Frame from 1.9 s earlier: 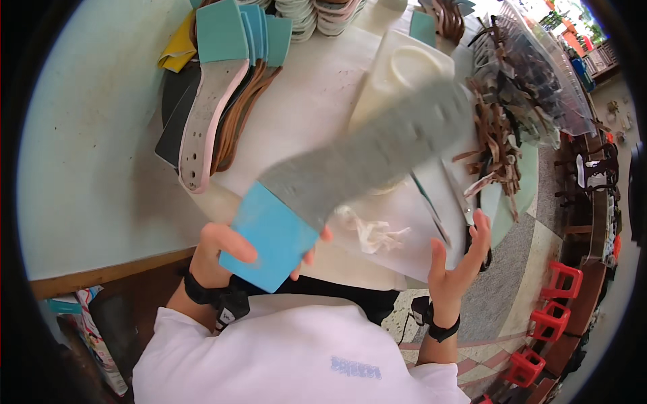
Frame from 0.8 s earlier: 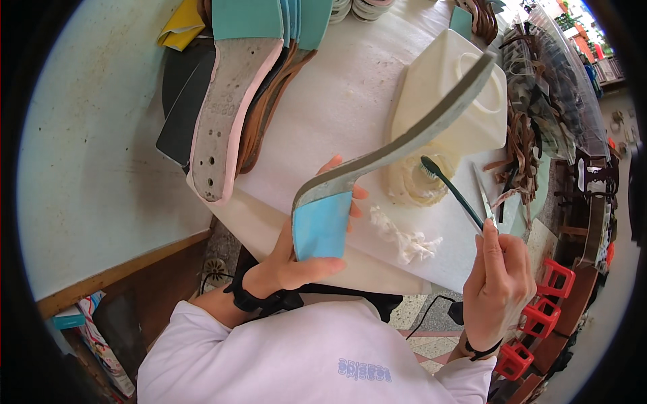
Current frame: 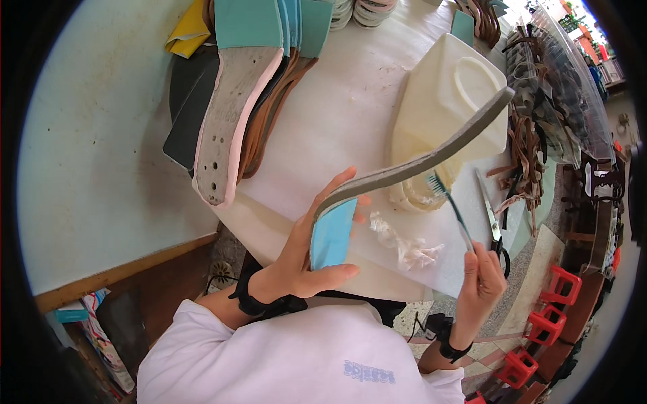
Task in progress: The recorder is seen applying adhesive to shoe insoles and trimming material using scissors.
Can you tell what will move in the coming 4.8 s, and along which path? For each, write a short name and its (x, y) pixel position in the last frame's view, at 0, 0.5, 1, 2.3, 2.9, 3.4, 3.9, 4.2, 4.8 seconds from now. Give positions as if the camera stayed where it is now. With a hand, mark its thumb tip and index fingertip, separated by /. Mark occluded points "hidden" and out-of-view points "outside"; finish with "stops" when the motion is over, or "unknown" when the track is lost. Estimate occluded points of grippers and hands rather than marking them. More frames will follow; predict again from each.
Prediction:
gray insole with blue toe: (394, 176) (413, 191) (408, 180) (397, 178) (402, 183) (405, 179) stops
teal toothbrush: (455, 210) (453, 219) (467, 251) (429, 252) (466, 227) (487, 213) (426, 256) (498, 208) (468, 224)
left hand: (353, 271)/(342, 168) (363, 274)/(358, 178) (369, 272)/(357, 171) (369, 261)/(337, 172) (369, 257)/(340, 178) (367, 259)/(336, 177) (365, 260)/(335, 179) (363, 261)/(337, 181) (365, 257)/(341, 181)
right hand: (468, 254)/(475, 242) (456, 256)/(460, 248) (465, 274)/(464, 259) (447, 280)/(459, 260) (466, 268)/(472, 253) (475, 254)/(481, 244) (449, 277)/(462, 261) (488, 253)/(496, 243) (469, 265)/(482, 251)

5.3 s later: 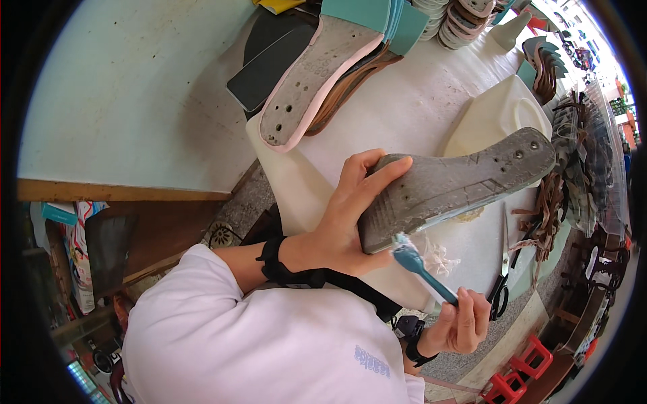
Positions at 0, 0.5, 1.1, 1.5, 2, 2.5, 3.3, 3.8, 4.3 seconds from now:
gray insole with blue toe: (453, 185) (450, 181) (447, 175) (436, 167) (445, 176) (434, 186) (434, 189) (433, 192) (434, 196)
teal toothbrush: (428, 278) (465, 258) (445, 252) (476, 244) (405, 256) (394, 262) (423, 259) (467, 255) (482, 260)
left hand: (396, 243)/(406, 162) (393, 251)/(401, 158) (390, 252)/(388, 147) (372, 243)/(384, 144) (379, 251)/(391, 152) (367, 246)/(378, 160) (363, 245)/(371, 160) (363, 245)/(373, 163) (365, 246)/(378, 169)
right hand: (442, 303)/(465, 287) (460, 292)/(478, 277) (452, 289)/(474, 277) (464, 290)/(484, 278) (424, 290)/(447, 278) (418, 297)/(440, 286) (436, 293)/(451, 285) (457, 292)/(470, 287) (468, 295)/(481, 290)

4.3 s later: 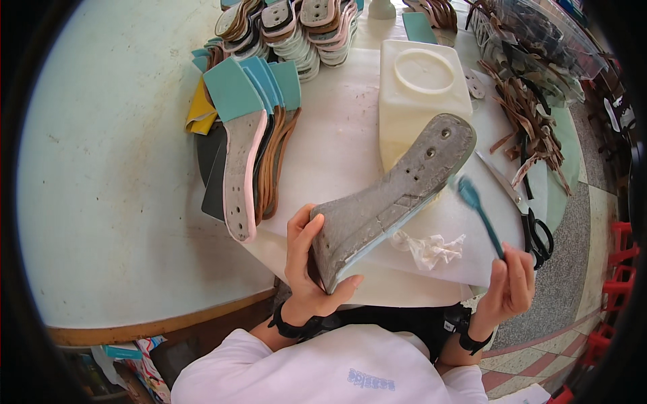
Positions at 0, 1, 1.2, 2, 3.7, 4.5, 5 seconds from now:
gray insole with blue toe: (389, 202) (391, 205) (379, 197) (369, 194) (383, 195) stops
teal toothbrush: (485, 220) (477, 218) (527, 197) (455, 197) (505, 196) (510, 193) (475, 228)
left hand: (359, 278)/(321, 215) (355, 284)/(316, 214) (348, 281)/(304, 215) (344, 283)/(293, 218) (351, 281)/(306, 215) stops
right hand: (492, 261)/(503, 247) (501, 250)/(512, 236) (523, 245)/(532, 233) (483, 226)/(493, 218) (523, 251)/(539, 236) (521, 245)/(534, 233) (500, 262)/(515, 248)

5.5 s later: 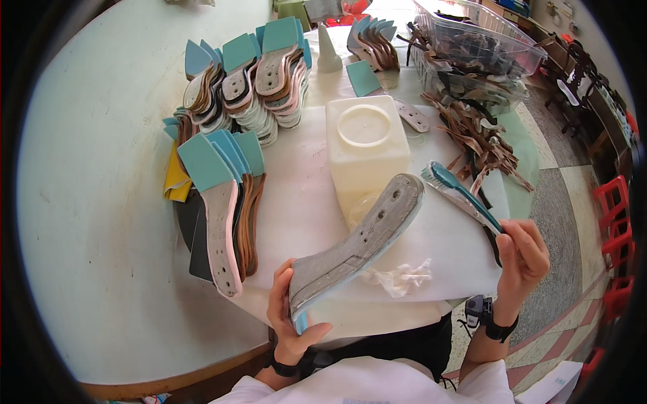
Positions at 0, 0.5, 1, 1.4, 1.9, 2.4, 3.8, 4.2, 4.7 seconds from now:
gray insole with blue toe: (354, 252) (356, 258) (354, 258) (354, 260) (356, 258) (305, 226) (303, 222) (312, 228) (320, 228)
teal toothbrush: (468, 196) (483, 203) (470, 208) (461, 197) (458, 195) (416, 223) (408, 224) (425, 216) (429, 253)
left hand: (329, 326)/(285, 266) (326, 330)/(288, 266) (325, 331)/(288, 266) (323, 332)/(287, 267) (323, 333)/(290, 267) (282, 313)/(299, 248) (303, 290)/(304, 249) (288, 298)/(315, 253) (286, 299)/(322, 249)
right hand: (497, 238)/(504, 225) (508, 234)/(512, 222) (498, 237)/(500, 224) (492, 231)/(494, 222) (489, 227)/(491, 217) (457, 247)/(461, 240) (449, 243)/(453, 239) (463, 243)/(467, 235) (456, 276)/(462, 257)

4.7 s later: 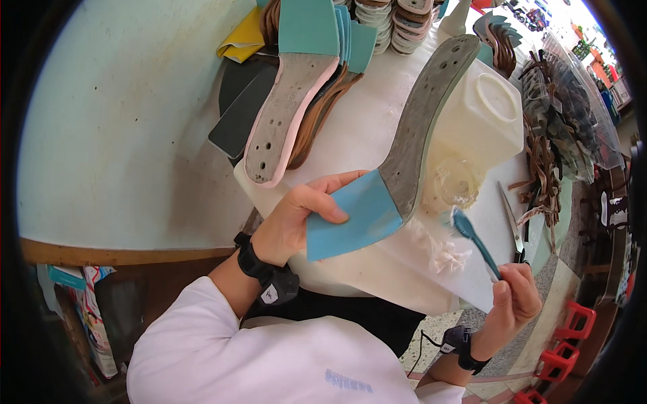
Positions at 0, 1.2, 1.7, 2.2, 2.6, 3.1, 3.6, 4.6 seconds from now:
gray insole with blue toe: (406, 160) (412, 168) (416, 180) (422, 192) (425, 196) (426, 205) (423, 200) (436, 181)
teal toothbrush: (480, 244) (452, 255) (461, 239) (484, 220) (477, 227) (500, 222) (518, 214) (499, 229)
left hand: (332, 218)/(383, 182) (328, 222)/(386, 192) (330, 228)/(389, 202) (330, 236)/(392, 212) (329, 241)/(388, 220) (330, 242)/(387, 222) (325, 244)/(387, 222) (355, 217)/(353, 170)
right hand: (493, 279)/(503, 265) (474, 276)/(488, 256) (485, 260)/(494, 243) (496, 250)/(507, 237) (502, 251)/(514, 236) (510, 254)/(523, 242) (522, 250)/(532, 238) (504, 241)/(511, 236)

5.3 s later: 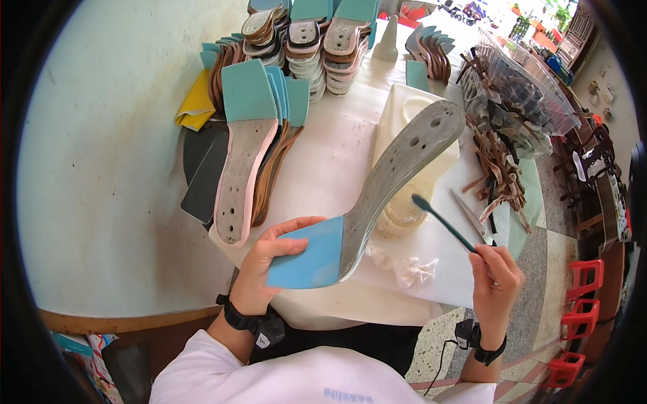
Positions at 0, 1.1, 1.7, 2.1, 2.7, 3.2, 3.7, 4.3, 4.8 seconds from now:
gray insole with blue toe: (366, 207) (364, 211) (363, 213) (365, 211) (366, 215) (364, 216) (363, 218) (366, 224) (346, 230)
teal toothbrush: (445, 223) (445, 229) (463, 216) (448, 223) (453, 229) (403, 269) (429, 247) (472, 226) (487, 215)
left hand: (304, 244)/(323, 220) (296, 249)/(323, 223) (296, 251)/(323, 223) (297, 251)/(323, 224) (295, 250)/(324, 225) (295, 249)/(326, 224) (294, 250)/(325, 225) (292, 254)/(323, 230) (289, 256)/(316, 230)
right hand: (476, 256)/(481, 248) (485, 269)/(501, 253) (485, 262)/(501, 247) (477, 263)/(494, 247) (476, 267)/(491, 250) (444, 286)/(455, 269) (465, 271)/(476, 254) (501, 262)/(507, 239) (510, 252)/(509, 233)

